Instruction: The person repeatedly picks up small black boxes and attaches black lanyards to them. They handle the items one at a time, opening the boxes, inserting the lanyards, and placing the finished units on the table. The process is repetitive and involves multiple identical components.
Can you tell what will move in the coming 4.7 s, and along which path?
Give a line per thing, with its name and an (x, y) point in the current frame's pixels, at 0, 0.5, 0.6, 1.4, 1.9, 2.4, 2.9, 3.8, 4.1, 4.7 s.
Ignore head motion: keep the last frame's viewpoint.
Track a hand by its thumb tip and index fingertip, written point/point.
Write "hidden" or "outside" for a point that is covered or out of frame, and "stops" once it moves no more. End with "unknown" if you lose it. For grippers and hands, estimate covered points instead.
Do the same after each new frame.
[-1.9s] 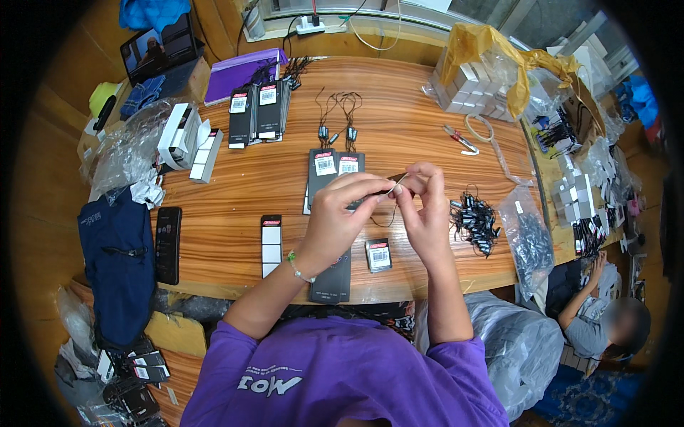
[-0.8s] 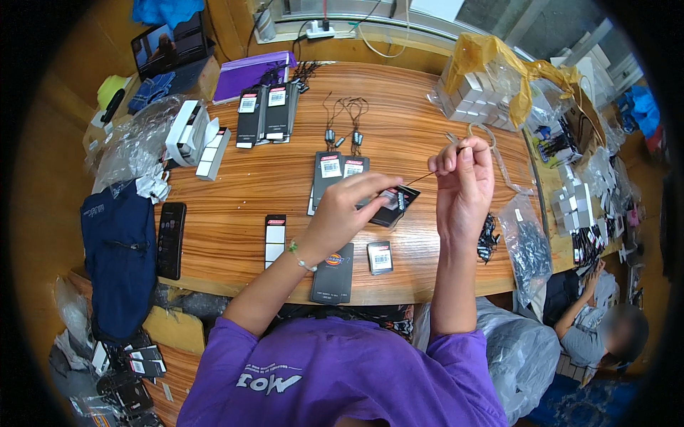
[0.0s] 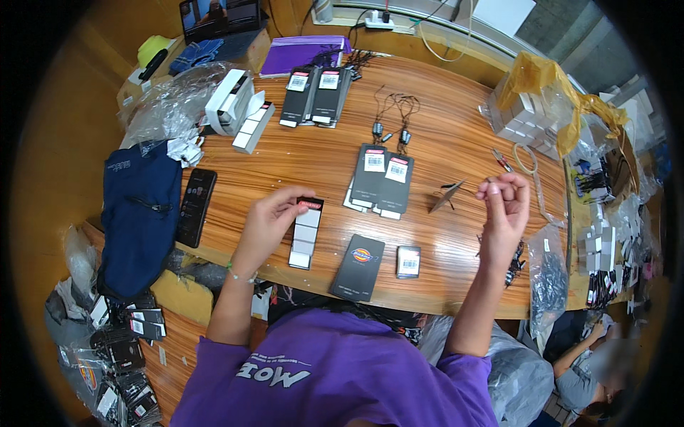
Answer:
dark gray hang tag with barcode card: (447, 196) (440, 215) (440, 221) (445, 219) (435, 215) (451, 223) (441, 192) (417, 201) (423, 203) (436, 212)
narrow black and white tag: (306, 232) (431, 201) (432, 201) (445, 195) (426, 150) (464, 198) (457, 211) (441, 236) hidden hidden
black string lanyard with plastic seal: (466, 190) (440, 218) (436, 221) (436, 219) (452, 210) (472, 200) (460, 204) (434, 171) (441, 169) (442, 186)
left hand: (308, 213)/(311, 193) (433, 188)/(433, 175) (434, 191)/(436, 179) (443, 192)/(444, 185) (434, 190)/(446, 183) (448, 199)/(452, 185) (447, 206)/(453, 202) (423, 168)/(431, 155) (431, 171)/(438, 156) (431, 185)/(440, 172)
right hand: (493, 184)/(500, 177) (447, 192)/(456, 187) (450, 192)/(460, 184) (455, 190)/(469, 179) (461, 184)/(455, 177) (529, 178)/(518, 172) (526, 180)/(517, 174) (475, 190)/(476, 184) (457, 183)/(463, 175) (454, 189)/(467, 182)

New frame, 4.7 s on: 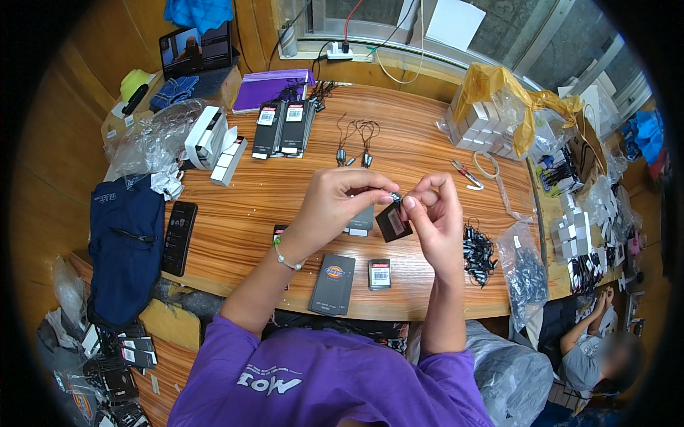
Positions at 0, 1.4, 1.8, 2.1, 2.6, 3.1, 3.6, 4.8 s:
dark gray hang tag with barcode card: (393, 222) (373, 201) (331, 172) (360, 196) (362, 202) (363, 196) stops
black string lanyard with plastic seal: (394, 197) (393, 145) (360, 119) (377, 140) (358, 154) (378, 168) stops
dark gray hang tag with logo: (333, 283) (333, 283) (333, 283) (333, 283) (333, 283) (333, 283) (333, 282) (364, 270)
left hand: (385, 198)/(392, 185) (376, 191)/(368, 156) (336, 162)/(337, 134) (361, 185)/(358, 167) (360, 193)/(356, 166) (332, 282)/(335, 243) (332, 283)/(335, 251) (364, 264)/(366, 247)
right hand: (406, 199)/(418, 191) (401, 151)/(385, 165) (367, 100)/(351, 109) (401, 84)/(387, 90) (377, 95)/(367, 103) (384, 151)/(387, 142) (386, 280)/(387, 255) (473, 225)/(478, 222)

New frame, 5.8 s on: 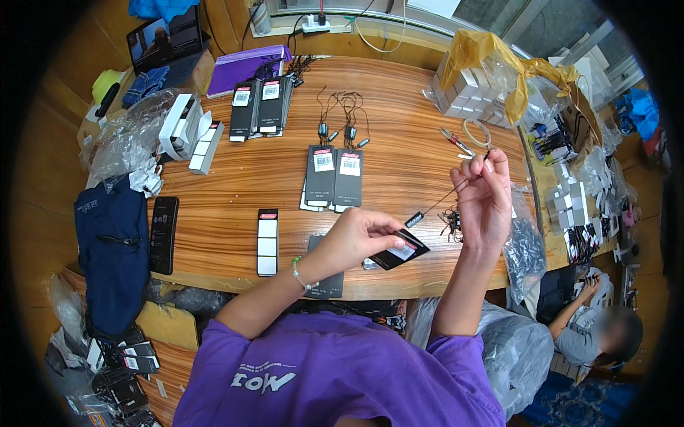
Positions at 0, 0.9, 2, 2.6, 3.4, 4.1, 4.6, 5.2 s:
dark gray hang tag with logo: (400, 248) (374, 200) (378, 187) (378, 191) (381, 229) hidden hidden (429, 204)
small black barcode card: (403, 248) (378, 193) (381, 185) (381, 191) (388, 218) hidden hidden hidden
black string lanyard with plastic seal: (425, 210) (398, 210) (372, 218) (375, 221) (385, 217) (395, 213) (398, 216) (441, 214)
left hand: (399, 240)/(402, 231) (371, 194)/(371, 181) (375, 198)/(375, 187) (377, 200)/(379, 186) (381, 217)/(382, 197) (375, 222)/(385, 212) (378, 228)/(387, 211) (273, 239)/(268, 207)
right hand: (489, 163)/(492, 155) (388, 204)/(396, 196) (387, 185)/(400, 177) (389, 196)/(399, 183) (389, 212)/(389, 201) (402, 207)/(393, 213) (489, 164)/(479, 161) (519, 178)/(513, 168)

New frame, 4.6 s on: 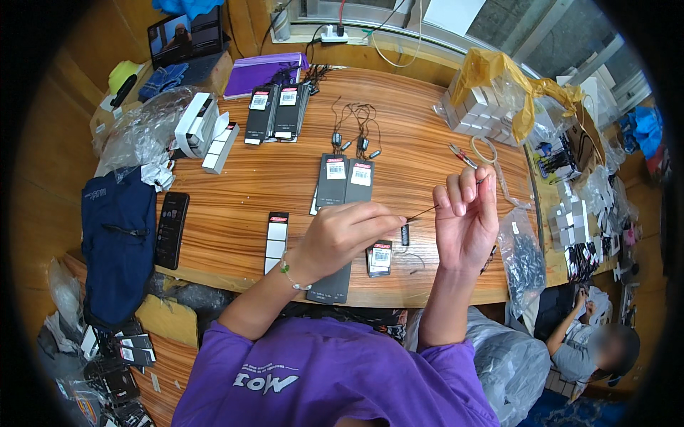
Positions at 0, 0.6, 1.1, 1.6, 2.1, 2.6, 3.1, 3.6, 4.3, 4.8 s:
dark gray hang tag with logo: hidden (437, 216) (440, 222) (438, 233) (411, 238) (403, 239) (414, 245) (429, 232) (409, 227) (389, 212)
black string lanyard with plastic seal: (407, 226) (448, 227) (452, 239) (427, 248) (428, 247) (416, 245) (441, 208) (439, 206) (420, 222) (418, 199)
narrow black and white tag: (276, 242) (274, 248) (332, 218) (420, 210) (422, 210) (436, 210) (437, 217) (425, 208) (403, 215) (394, 192)
left hand: (387, 237)/(397, 221) (281, 243)/(279, 211) (326, 207)/(325, 191) (415, 209)/(414, 197) (414, 214)/(416, 202) (416, 224)/(422, 210) (422, 226)/(427, 213) (402, 210)/(410, 198) (397, 215)/(390, 204) (371, 197)/(366, 201)
right hand: (495, 180)/(487, 178) (523, 194)/(518, 185) (461, 200)/(473, 186) (435, 207)/(447, 190) (429, 210)/(448, 189) (439, 210)/(457, 192) (434, 213)/(437, 207) (516, 189)/(507, 181) (497, 195)/(484, 192) (500, 186)/(495, 177)

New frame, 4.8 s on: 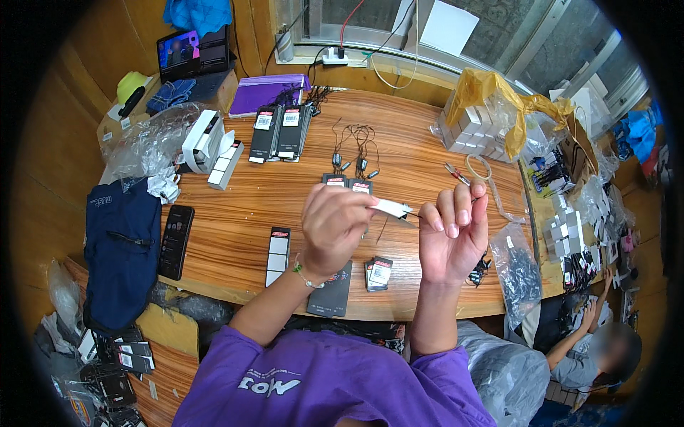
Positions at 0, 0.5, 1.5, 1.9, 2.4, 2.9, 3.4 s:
dark gray hang tag with logo: (385, 226) (404, 224) (397, 226) (386, 226) (388, 238) (392, 248) (387, 256)
small black barcode card: hidden hidden (395, 229) (385, 226) (387, 236) (389, 245) (391, 254)
black string lanyard with plastic seal: (411, 213) (426, 201) (383, 218) (390, 218) (394, 219) (393, 228) (397, 228)
narrow black and white tag: (389, 207) (402, 194) (408, 224) (406, 231) (403, 242) (411, 261) hidden
left hand: (369, 213)/(364, 217) (402, 245)/(399, 207) (382, 223)/(377, 211) (381, 226)/(382, 208) (384, 225)/(387, 211) (384, 233)/(387, 221) (387, 236)/(386, 222)
right hand: (488, 199)/(482, 191) (483, 197)/(478, 188) (467, 220)/(475, 208) (427, 222)/(443, 205) (408, 228)/(421, 204) (402, 235)/(409, 211) (408, 230)/(412, 205)

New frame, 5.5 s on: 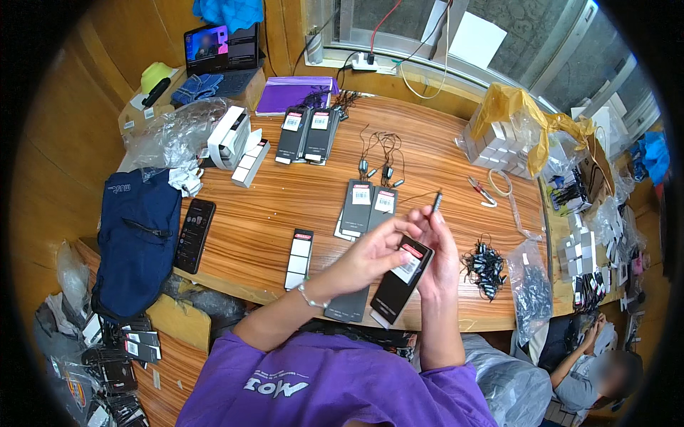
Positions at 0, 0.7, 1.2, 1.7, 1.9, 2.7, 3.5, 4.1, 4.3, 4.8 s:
dark gray hang tag with logo: (401, 280) (353, 206) stops
small black barcode card: (408, 262) (357, 191) stops
black string lanyard with plastic seal: (436, 202) (385, 155) (374, 156) (374, 168) stops
narrow black and white tag: (382, 318) (342, 236) hidden hidden hidden hidden hidden hidden hidden hidden
left hand: (412, 258)/(419, 239) (359, 187)/(362, 175) (359, 189)/(356, 180) (303, 233)/(304, 210) (274, 240)/(274, 220) (289, 259)/(292, 243) (284, 252)/(287, 237) (277, 249)/(280, 237) (278, 247)/(281, 235) (293, 239)/(297, 228)
right hand: (437, 215)/(425, 212) (426, 90)/(417, 92) (383, 95)/(375, 99) (397, 144)/(395, 133) (452, 344)/(451, 341) (399, 423)/(390, 412) outside/(390, 413) (407, 423)/(395, 407) (406, 421)/(398, 408) (411, 413)/(413, 409)

